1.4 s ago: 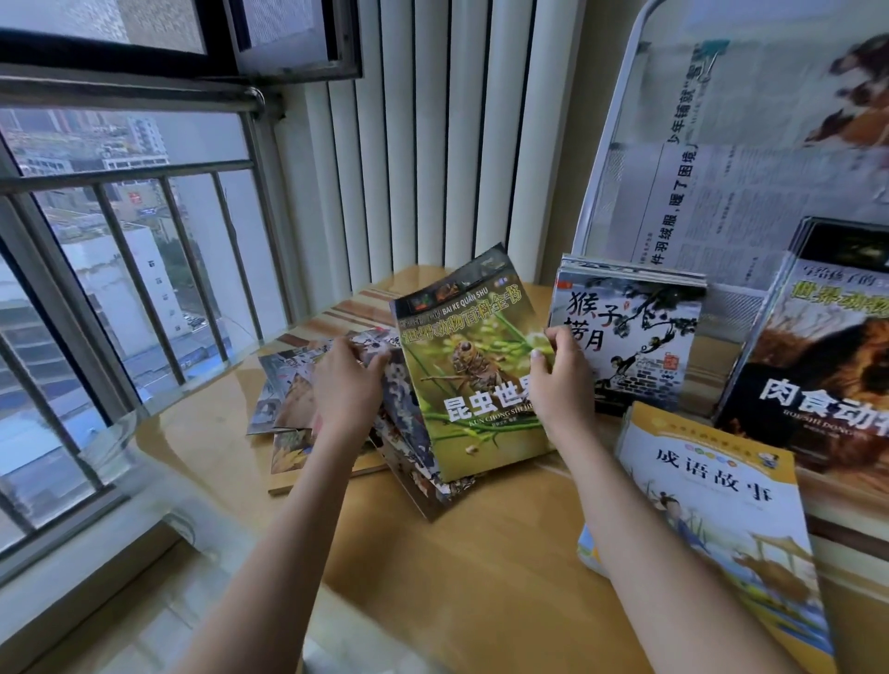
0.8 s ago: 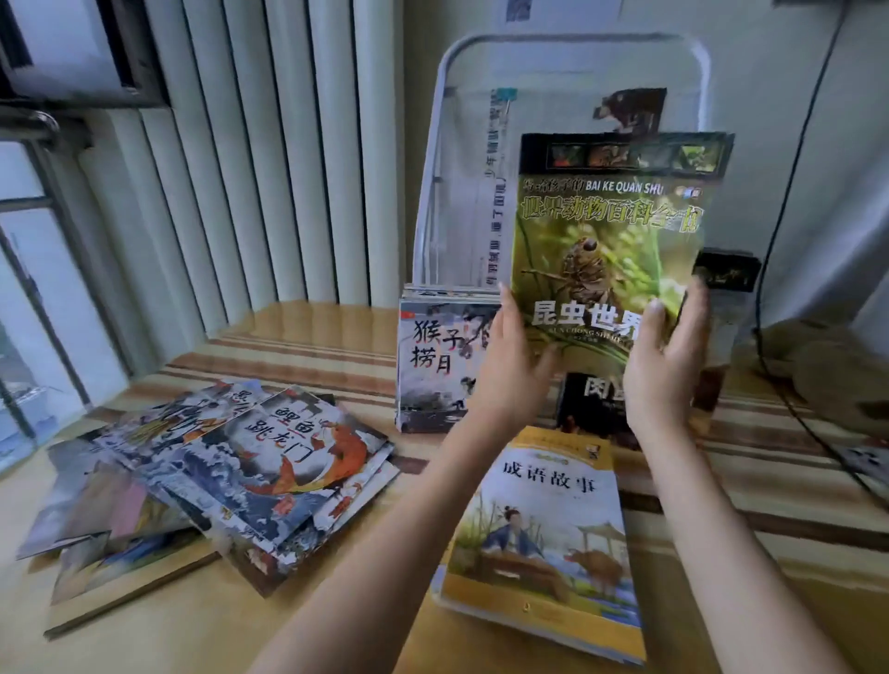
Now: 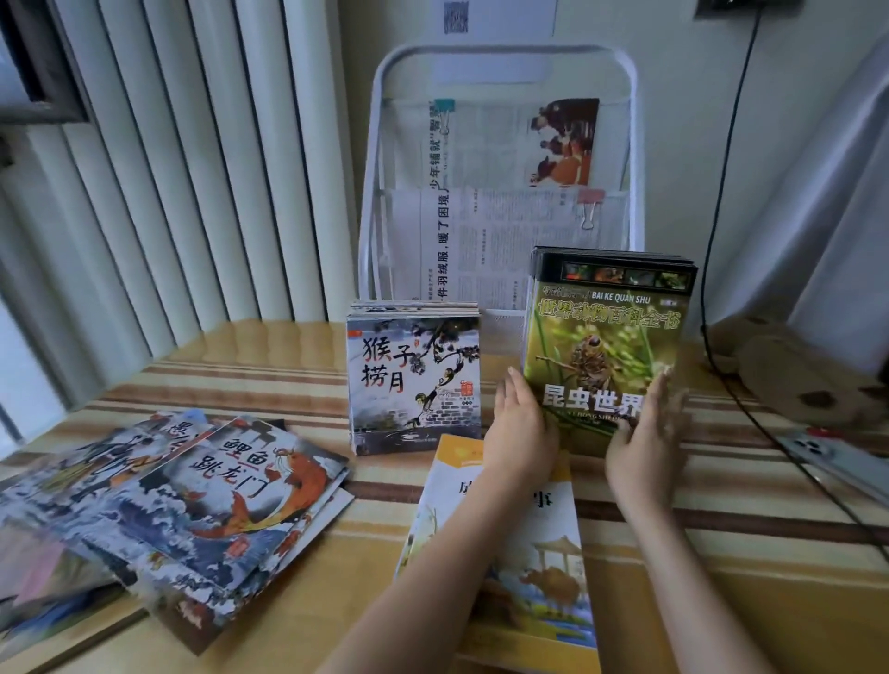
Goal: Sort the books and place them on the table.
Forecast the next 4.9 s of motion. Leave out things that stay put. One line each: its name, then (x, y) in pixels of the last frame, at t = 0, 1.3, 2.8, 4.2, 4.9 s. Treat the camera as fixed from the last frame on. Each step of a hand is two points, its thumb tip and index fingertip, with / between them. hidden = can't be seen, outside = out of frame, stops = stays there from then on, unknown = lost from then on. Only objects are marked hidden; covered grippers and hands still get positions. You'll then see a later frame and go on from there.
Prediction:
picture books with orange carp cover: (222, 497) (225, 480) (232, 480) (193, 490) (377, 375)
left hand: (540, 417)/(510, 363) (191, 491)/(195, 455) (160, 467)/(189, 470) (218, 482)/(207, 456) (364, 385)/(315, 318)
right hand: (627, 422)/(666, 370) (296, 475)/(346, 446) (312, 455)/(346, 424) (323, 446)/(364, 412) (452, 341)/(469, 328)

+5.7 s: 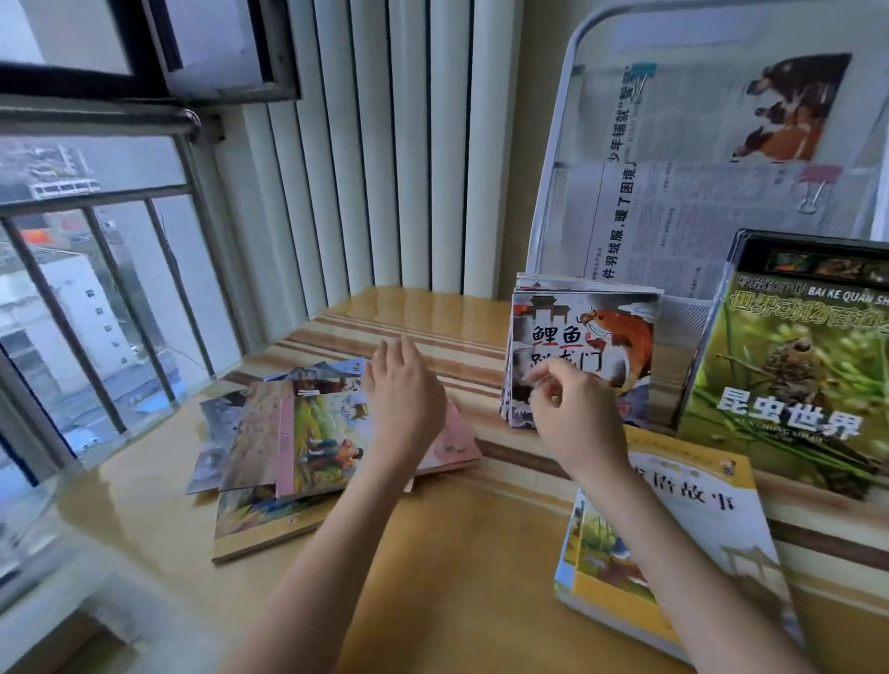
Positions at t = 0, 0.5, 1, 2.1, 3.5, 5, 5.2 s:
pink idiom story book: (354, 438) (390, 447) (648, 430) (677, 520) stops
reptile encyclopedia with crocodile cover: (257, 436) (257, 436) (257, 436) (356, 462) (821, 360) (698, 382) (698, 382)
picture books with tiger fight cover: hidden hidden (280, 418) (280, 418) (280, 418) (372, 447) (391, 436)
left hand: (421, 369)/(397, 330) (374, 381)/(336, 403) (597, 423)/(580, 410) (348, 457)/(299, 438) (703, 419)/(674, 337) (290, 422)/(292, 419) (254, 449)/(244, 430)
right hand: (546, 382)/(528, 388) (422, 467)/(425, 475) (713, 428)/(702, 410) (426, 462)/(460, 434) (805, 425)/outside (424, 427)/(440, 387) (447, 424)/(465, 392)

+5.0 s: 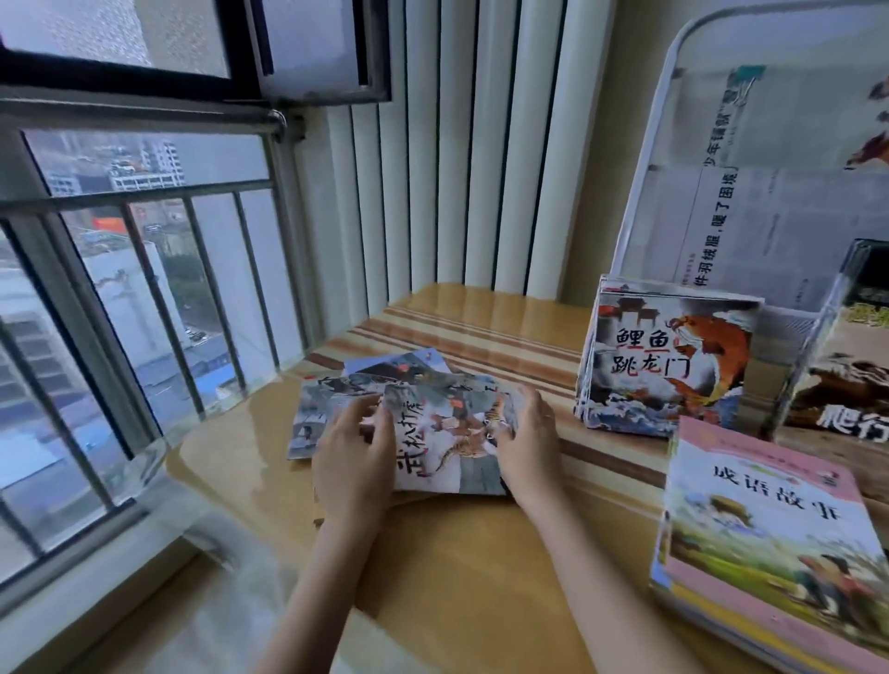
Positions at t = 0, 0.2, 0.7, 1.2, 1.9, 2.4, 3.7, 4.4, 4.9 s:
picture books with tiger fight cover: (442, 435) (460, 426) (453, 420) (447, 397) (497, 421) (506, 416) (470, 386) (666, 366) (659, 366)
left hand: (382, 401)/(379, 399) (344, 424)/(333, 406) (383, 429)/(374, 391) (416, 420)/(411, 382) (347, 421)/(339, 415) (384, 413)/(344, 386) (458, 422)/(408, 361) (613, 399)/(584, 335) (555, 390)/(532, 331)
right hand: (500, 420)/(516, 381) (522, 419)/(541, 389) (524, 418)/(524, 386) (509, 429)/(506, 395) (539, 405)/(553, 417) (553, 405)/(564, 421) (535, 384)/(539, 370) (706, 400)/(757, 352) (703, 380)/(729, 319)

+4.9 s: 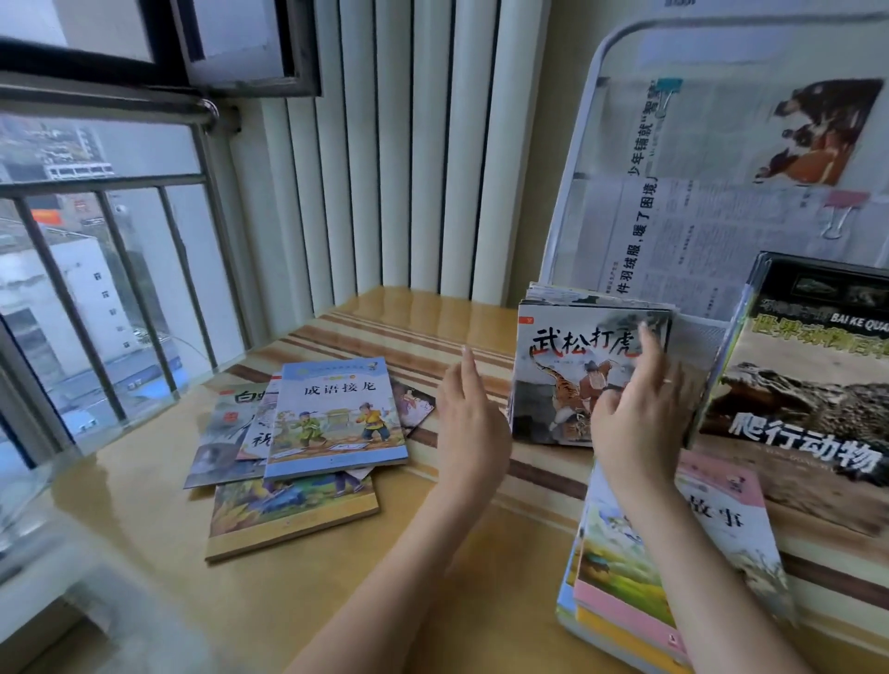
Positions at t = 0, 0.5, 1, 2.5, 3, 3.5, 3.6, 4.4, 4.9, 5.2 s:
blue idiom chain book: (335, 414) (325, 420) (488, 391) (673, 556) stops
picture books with cowherd and weaver cover: (410, 406) (410, 406) (410, 406) (298, 411) (350, 393) (505, 311) (580, 315) (593, 362) (602, 375) (595, 381)
left hand: (483, 403)/(459, 342) (323, 435)/(297, 411) (435, 410)/(416, 351) (266, 390)/(279, 410) (305, 421)/(300, 406) (450, 359)/(409, 284) (517, 368)/(489, 286) (525, 410)/(511, 347) (520, 419)/(513, 344) (555, 431)/(512, 367)
right hand: (624, 391)/(647, 330) (361, 434)/(390, 409) (541, 389)/(567, 343) (348, 443)/(338, 397) (369, 391)/(399, 382) (563, 312)/(587, 298) (639, 317)/(660, 321) (659, 418)/(666, 456) (658, 428)/(664, 448) (648, 423)/(669, 395)

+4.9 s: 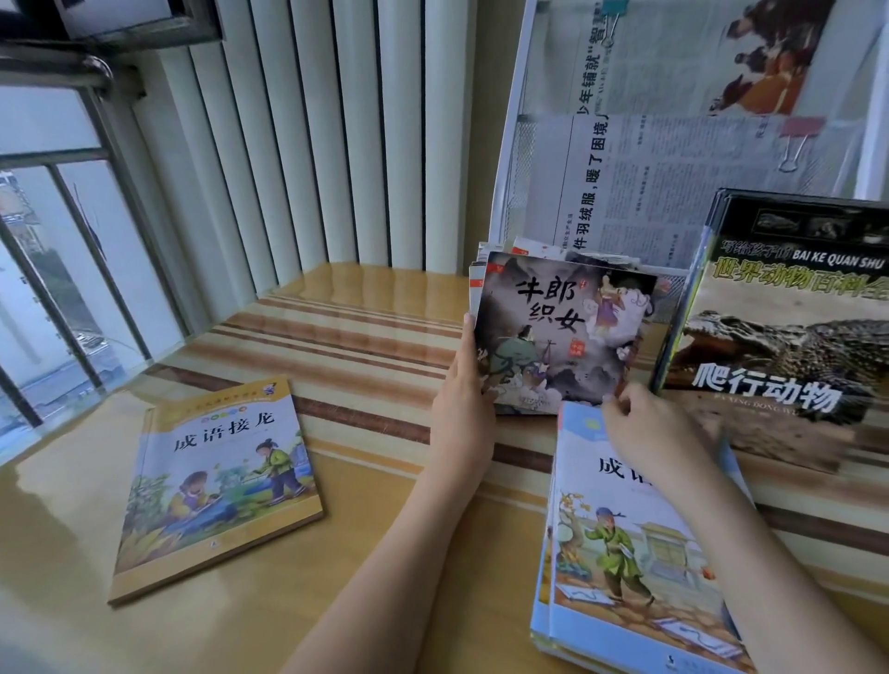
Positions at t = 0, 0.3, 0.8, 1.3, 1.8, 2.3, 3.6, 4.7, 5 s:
blue idiom chain book: (653, 542) (653, 542) (653, 542) (653, 542) (653, 542) (653, 542) outside hidden hidden
yellow idiom chain book: (218, 482) (218, 482) (218, 482) (218, 482) (244, 472) (652, 455) (664, 530) (648, 512) (455, 517)
left hand: (476, 394)/(461, 313) (514, 402)/(463, 338) (503, 404)/(458, 327) (326, 393)/(302, 358) (190, 446)/(197, 459) (564, 398)/(564, 407) (636, 427)/(623, 451) (644, 446)/(554, 366) (478, 395)/(456, 390)
right hand: (619, 388)/(626, 408) (609, 384)/(629, 352) (602, 387)/(648, 324) (453, 385)/(447, 377) (297, 440)/(324, 414) (720, 440)/(702, 408) (719, 546)/(787, 461) (716, 495)/(690, 409) (523, 418)/(524, 412)

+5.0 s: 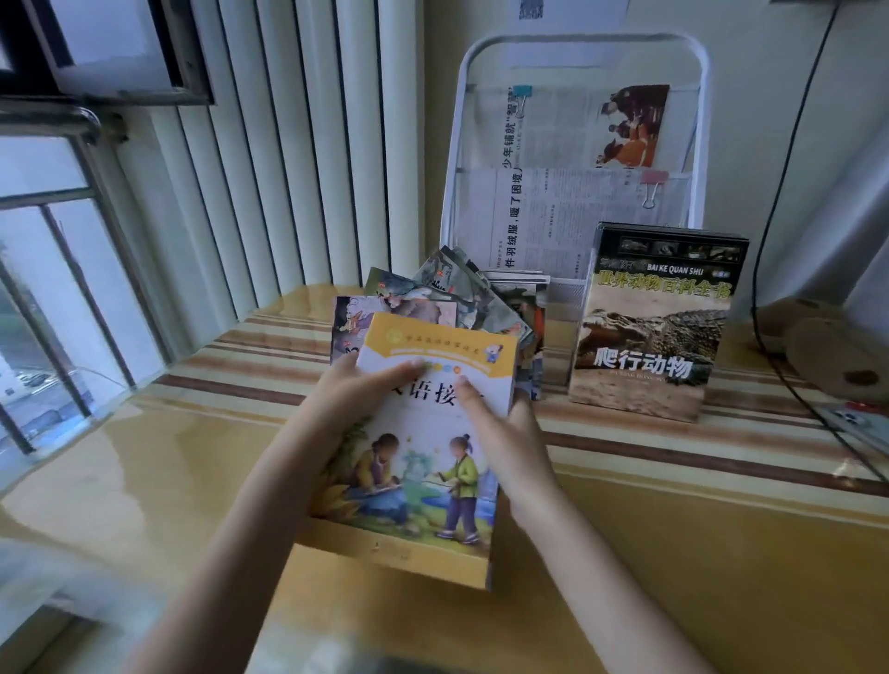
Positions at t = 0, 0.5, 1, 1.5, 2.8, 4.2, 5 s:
picture books with cowherd and weaver cover: (389, 320) (389, 320) (399, 323) (473, 301) (597, 387) (607, 443) (581, 484)
yellow idiom chain book: (417, 447) (347, 501) (343, 482) stops
left hand: (429, 366)/(416, 368) (357, 422)/(315, 461) (377, 369)/(355, 364) (439, 309)/(440, 269) (554, 362)/(513, 326) (563, 401)/(535, 353) (537, 406)/(493, 425)
right hand: (459, 380)/(463, 381) (376, 431)/(415, 441) (495, 290)/(525, 283) (500, 330)/(548, 325) (615, 380)/(614, 361) (618, 405)/(632, 393) (575, 394)/(613, 443)

